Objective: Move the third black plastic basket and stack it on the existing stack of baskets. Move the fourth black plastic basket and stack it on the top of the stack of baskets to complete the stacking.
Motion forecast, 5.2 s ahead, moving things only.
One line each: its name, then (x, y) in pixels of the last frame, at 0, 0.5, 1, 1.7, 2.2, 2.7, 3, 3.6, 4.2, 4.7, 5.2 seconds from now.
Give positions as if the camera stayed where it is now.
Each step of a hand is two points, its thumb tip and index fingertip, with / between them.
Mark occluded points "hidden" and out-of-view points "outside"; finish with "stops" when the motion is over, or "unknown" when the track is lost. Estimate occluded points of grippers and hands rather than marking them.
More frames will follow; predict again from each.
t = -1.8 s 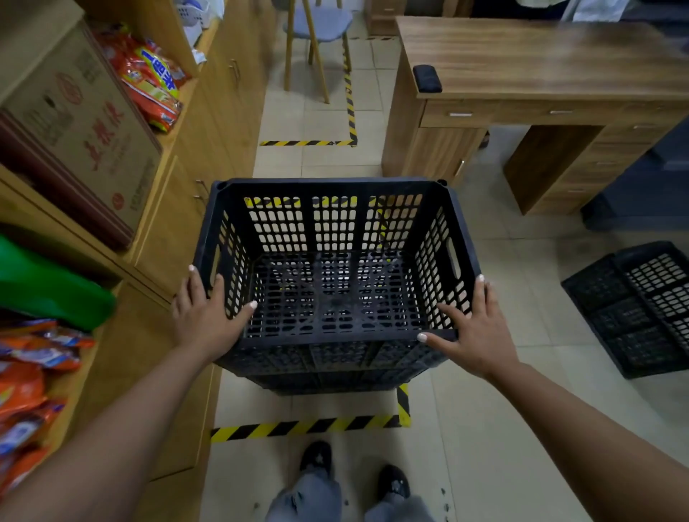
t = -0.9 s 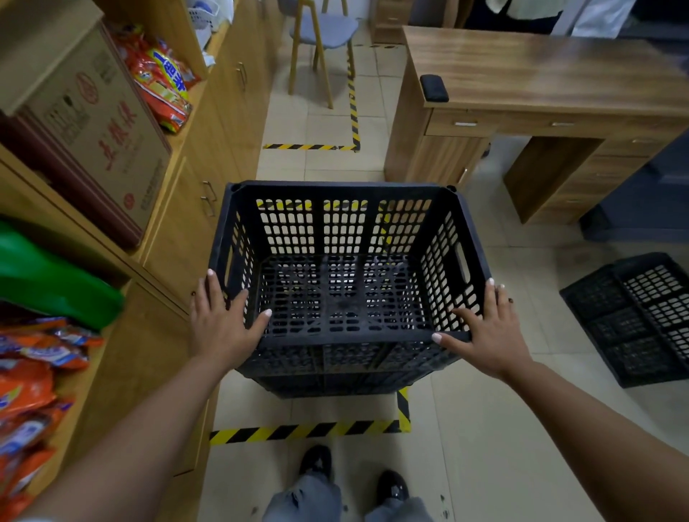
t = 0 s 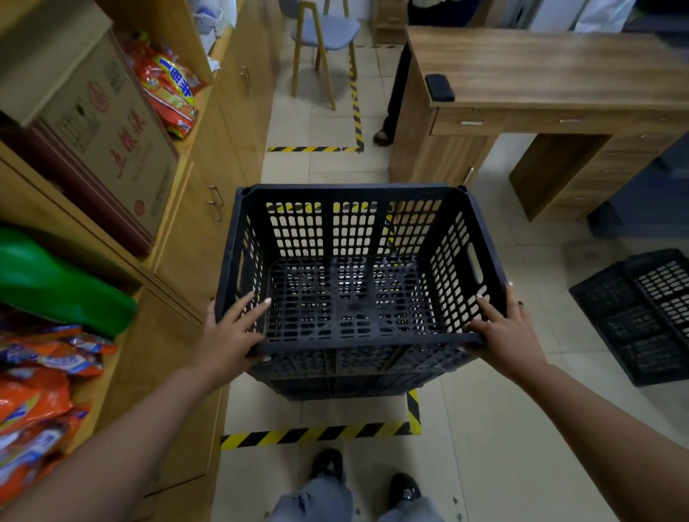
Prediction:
black plastic basket: (357, 282) (357, 281) (355, 281) (355, 279) (353, 280) (353, 271) (350, 269) (348, 271) (355, 285) stops
left hand: (262, 374)/(262, 355) (255, 362)/(254, 350) (261, 362)/(258, 347) (285, 323)/(267, 317) (280, 317)/(248, 277) (277, 309)/(244, 274) (272, 304)/(246, 275) (272, 304)/(250, 279) (320, 286)/(303, 252) (667, 279)/(649, 226) outside
right hand: (467, 356)/(474, 341) (466, 358)/(472, 341) (461, 346)/(469, 332) (450, 339)/(454, 307) (445, 336)/(450, 302) (443, 313)/(457, 281) (441, 311)/(454, 283) (441, 307)/(454, 284) (482, 295)/(493, 261) outside outside

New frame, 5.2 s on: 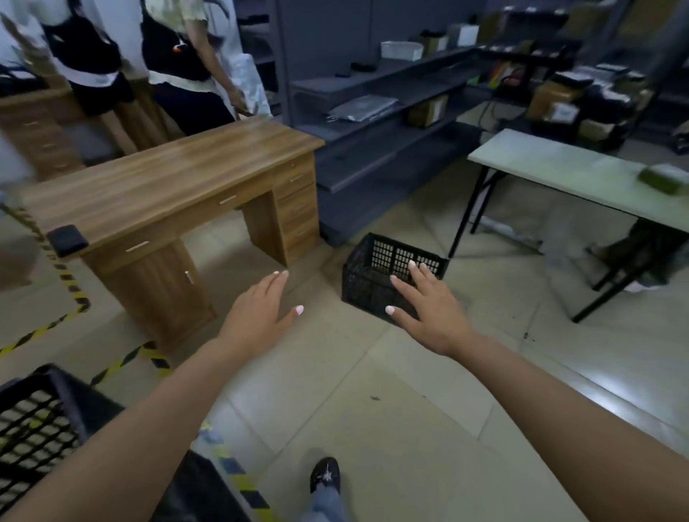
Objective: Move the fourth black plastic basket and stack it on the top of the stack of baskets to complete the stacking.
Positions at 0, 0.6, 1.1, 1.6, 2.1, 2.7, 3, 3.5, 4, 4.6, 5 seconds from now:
black plastic basket: (388, 280) (388, 280) (388, 280) (388, 280) (388, 280) (392, 281) (392, 285) (388, 270) (390, 225) (390, 214) (365, 233)
left hand: (302, 303)/(284, 267) (339, 204)/(333, 187) (359, 173)/(354, 164) (363, 180)/(363, 174) (370, 220)/(368, 213) (364, 254)/(365, 241) (357, 260)/(362, 245) (346, 238)/(355, 227) (340, 188)/(350, 172) (327, 188)/(324, 163) (303, 210)/(285, 184)
right hand: (387, 306)/(393, 273) (402, 223)/(408, 209) (419, 184)/(424, 181) (419, 198)/(427, 195) (425, 244)/(434, 241) (429, 280)/(437, 271) (435, 288)/(440, 272) (439, 267)/(440, 248) (445, 213)/(450, 190) (461, 189)/(454, 169) (436, 197)/(427, 169)

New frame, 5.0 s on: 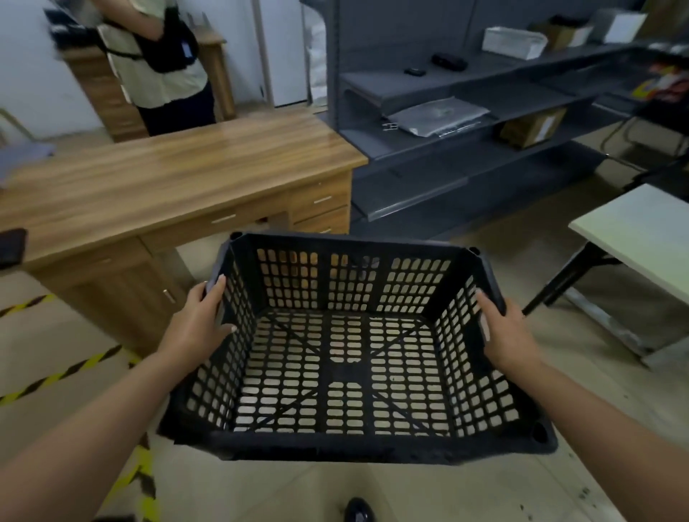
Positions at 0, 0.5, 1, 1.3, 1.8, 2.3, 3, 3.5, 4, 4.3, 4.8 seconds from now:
black plastic basket: (350, 353) (228, 498) outside outside hidden hidden hidden hidden hidden hidden hidden
left hand: (235, 324)/(220, 273) (10, 509)/outside outside unknown
right hand: (481, 342)/(480, 286) (380, 480)/(405, 407) outside outside unknown

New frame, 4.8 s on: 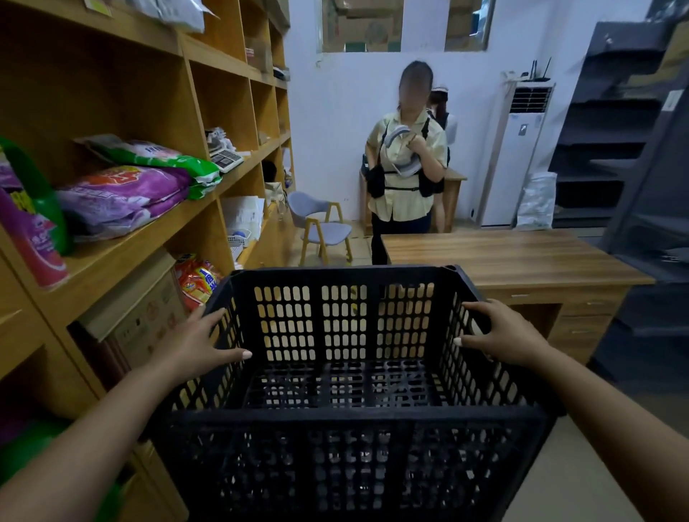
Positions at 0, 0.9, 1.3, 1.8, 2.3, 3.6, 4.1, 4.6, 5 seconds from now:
black plastic basket: (347, 393) (341, 399) (333, 382) (323, 387) (325, 388) (328, 401) (331, 402) (313, 406) (310, 405)
left hand: (253, 353)/(225, 305) (252, 347)/(224, 312) (243, 332)/(215, 298) (240, 337)/(213, 310) (238, 337)/(210, 315) (242, 377)/(229, 360) (237, 378)/(224, 361) (231, 387)/(226, 366) (229, 382)/(216, 345)
right hand: (455, 338)/(463, 299) (478, 357)/(487, 309) (460, 339)/(470, 301) (447, 338)/(467, 301) (442, 338)/(465, 310) (424, 374)/(435, 356) (424, 375)/(434, 358) (413, 383)/(427, 366) (416, 380)/(432, 371)

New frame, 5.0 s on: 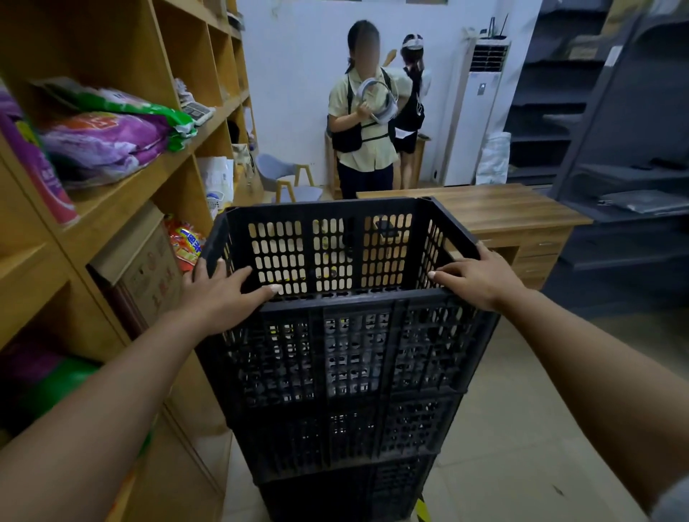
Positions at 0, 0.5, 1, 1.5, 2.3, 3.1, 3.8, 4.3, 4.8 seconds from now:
left hand: (275, 286)/(249, 266) (276, 287)/(246, 266) (274, 287)/(247, 269) (275, 287)/(251, 268) (276, 285)/(244, 279) (277, 291)/(250, 287) stops
right hand: (431, 272)/(437, 273) (434, 272)/(437, 273) (433, 274)/(440, 276) (432, 275)/(437, 275) (443, 278)/(445, 267) (442, 278)/(446, 275) (437, 283)/(443, 286) stops

